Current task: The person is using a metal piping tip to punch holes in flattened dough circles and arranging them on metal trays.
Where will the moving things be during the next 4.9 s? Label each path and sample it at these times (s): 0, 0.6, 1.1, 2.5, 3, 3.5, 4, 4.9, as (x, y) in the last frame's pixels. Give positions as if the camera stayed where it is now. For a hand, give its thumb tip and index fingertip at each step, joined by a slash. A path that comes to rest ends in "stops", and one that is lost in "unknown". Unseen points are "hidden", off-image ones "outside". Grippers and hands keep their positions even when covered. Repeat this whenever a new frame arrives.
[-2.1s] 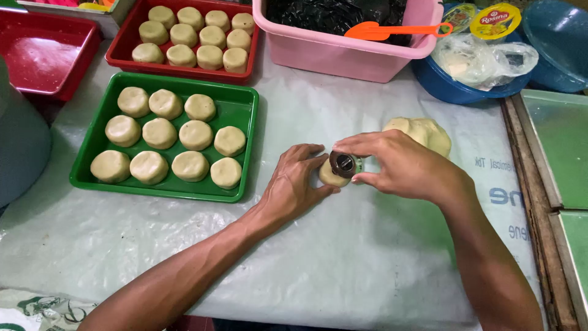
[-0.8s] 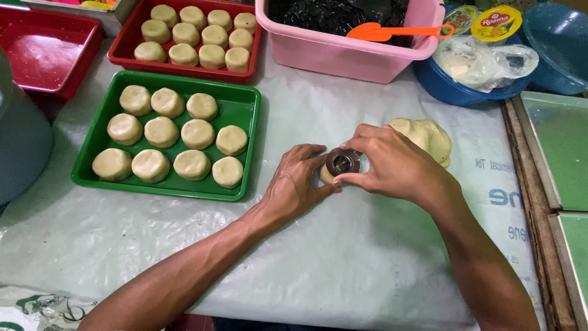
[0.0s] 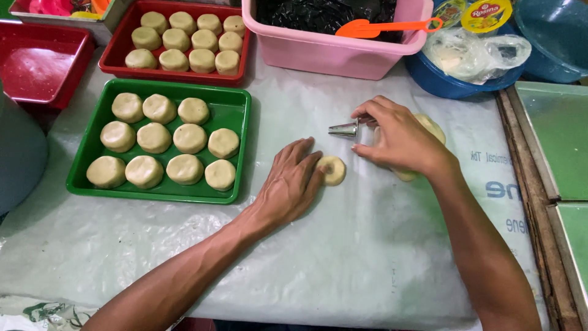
metal piping tip: (345, 130) (342, 130) (337, 137) (350, 144) stops
round dough piece: (331, 170) (332, 172) (329, 173) (523, 131) (539, 115) (510, 107) (513, 108) (518, 107)
left hand: (324, 168)/(322, 155) (327, 180)/(327, 157) (326, 181)/(326, 152) (519, 172)/(527, 153) (568, 195)/(571, 183) (571, 198)/(574, 186) (552, 205)/(567, 185) (550, 209)/(563, 186)
right hand: (357, 151)/(355, 119) (354, 150)/(349, 114) (351, 141)/(340, 108) (574, 118)/(563, 114) (578, 97)/(570, 101) (538, 90)/(540, 92) (557, 99)/(552, 96) (555, 108)/(552, 95)

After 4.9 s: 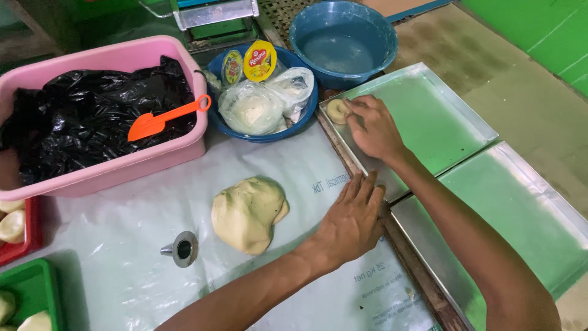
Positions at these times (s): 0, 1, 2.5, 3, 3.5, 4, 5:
round dough piece: outside outside outside outside outside (71, 313) (107, 305)
left hand: (376, 221)/(377, 193) outside outside outside outside outside/(86, 303) outside/(89, 288)
right hand: (349, 116)/(342, 105) (246, 170)/(239, 165) outside outside outside outside/(33, 302) outside/(63, 307)

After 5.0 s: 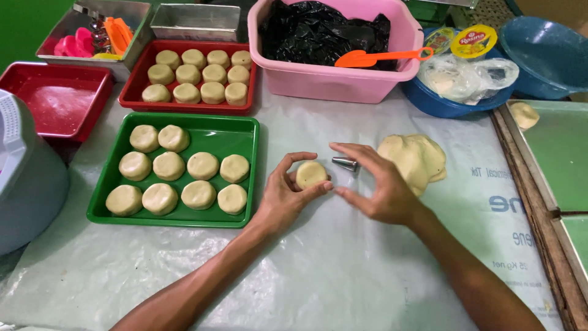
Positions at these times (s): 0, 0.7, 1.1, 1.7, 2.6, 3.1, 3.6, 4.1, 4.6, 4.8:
metal piping tip: (346, 164) (348, 178) (348, 174) (347, 162) (335, 175) (331, 177) (324, 178) (327, 176) (323, 184) (324, 180)
round dough piece: (311, 176) (328, 188) (319, 188) (319, 186) (314, 188) (315, 190) (314, 191) stops
left hand: (329, 188)/(313, 155) (340, 203)/(331, 179) (330, 206)/(324, 174) (324, 205)/(316, 173) (322, 208)/(315, 177) (324, 208)/(317, 177) (322, 209)/(313, 182) (322, 207)/(314, 185) stops
right hand: (336, 191)/(333, 148) (358, 194)/(347, 158) (345, 195)/(343, 162) (342, 181)/(349, 140) (325, 192)/(316, 157) (333, 193)/(311, 158) (335, 192)/(311, 173) (314, 191)/(326, 165) (330, 199)/(306, 178) (327, 198)/(310, 174)

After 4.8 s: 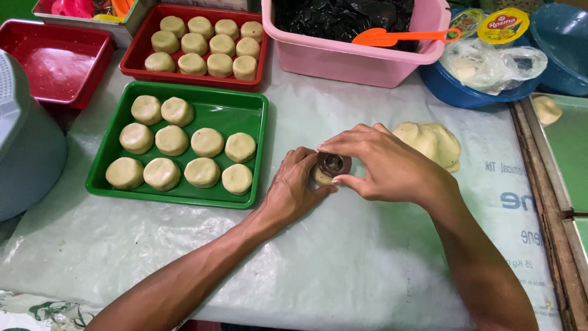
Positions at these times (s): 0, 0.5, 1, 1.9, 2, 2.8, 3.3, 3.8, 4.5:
metal piping tip: (334, 163) (330, 167) (329, 166) (330, 166) (330, 167) (335, 165) (355, 143) (358, 154) (354, 154)
left hand: (330, 191)/(323, 169) (328, 191)/(320, 168) (328, 191)/(322, 169) (326, 191)/(319, 168) (325, 191)/(318, 166) (329, 191)/(319, 169) (331, 194)/(323, 156) (332, 193)/(326, 176) (329, 190)/(326, 176)
right hand: (339, 181)/(323, 154) (333, 189)/(323, 159) (332, 188)/(327, 154) (327, 187)/(325, 152) (328, 190)/(321, 154) (332, 181)/(330, 157) (359, 164)/(349, 129) (373, 147)/(354, 135) (366, 159)/(357, 137)

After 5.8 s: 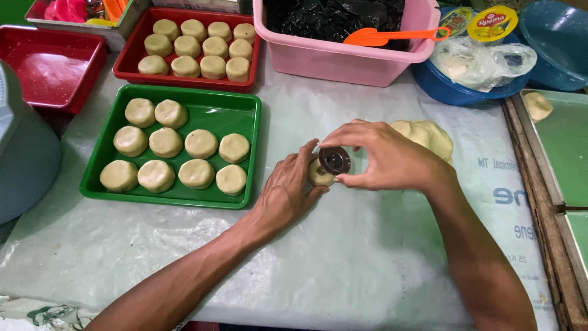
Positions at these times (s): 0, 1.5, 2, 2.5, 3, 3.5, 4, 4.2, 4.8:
metal piping tip: (334, 160) (324, 157) (361, 169) (362, 177) (364, 185) stops
round dough piece: (321, 173) (316, 173) (324, 169) (324, 169) (324, 172) (327, 173) (407, 116) (478, 111) (578, 119)
left hand: (322, 191)/(317, 140) (323, 190)/(308, 130) (331, 194)/(314, 155) (319, 192)/(311, 160) (318, 184)/(311, 167) (310, 183)/(310, 150) (394, 114)/(371, 88) (453, 108)/(433, 93) (572, 197)/outside
right hand: (342, 177)/(322, 149) (323, 175)/(321, 145) (367, 174)/(358, 161) (352, 175)/(347, 170) (345, 161)/(333, 160) (333, 170)/(326, 163) (425, 107)/(409, 97) (507, 101)/(483, 92) outside

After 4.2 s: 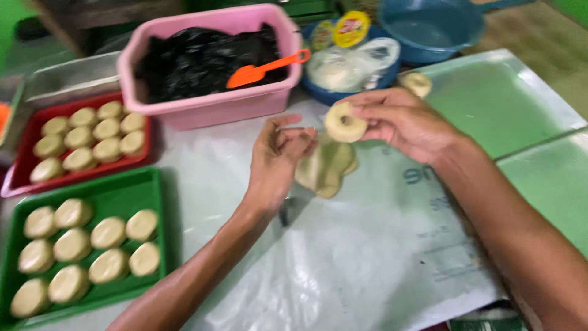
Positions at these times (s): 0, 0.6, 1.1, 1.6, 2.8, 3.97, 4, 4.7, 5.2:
round dough piece: (345, 121) (461, 88) (457, 86) (450, 88) (450, 88) hidden hidden hidden hidden
round dough piece: (73, 213) (73, 213) (73, 213) (73, 213) (73, 213) (54, 221) (52, 220) (61, 220) (67, 218)
left hand: (311, 132)/(299, 119) (457, 171)/(466, 144) (460, 182)/(462, 156) (460, 188)/(465, 161) (291, 281)/(301, 241) (190, 238)/(188, 235) (191, 238)/(189, 236) (198, 230)/(195, 227) (196, 240)/(195, 236)
right hand: (359, 109)/(344, 103) (472, 76)/(467, 77) (461, 76)/(462, 73) (474, 81)/(463, 81) (310, 213)/(301, 202) (78, 219)/(44, 210) (78, 219)/(42, 209) (77, 229)/(61, 210) (63, 233)/(68, 209)

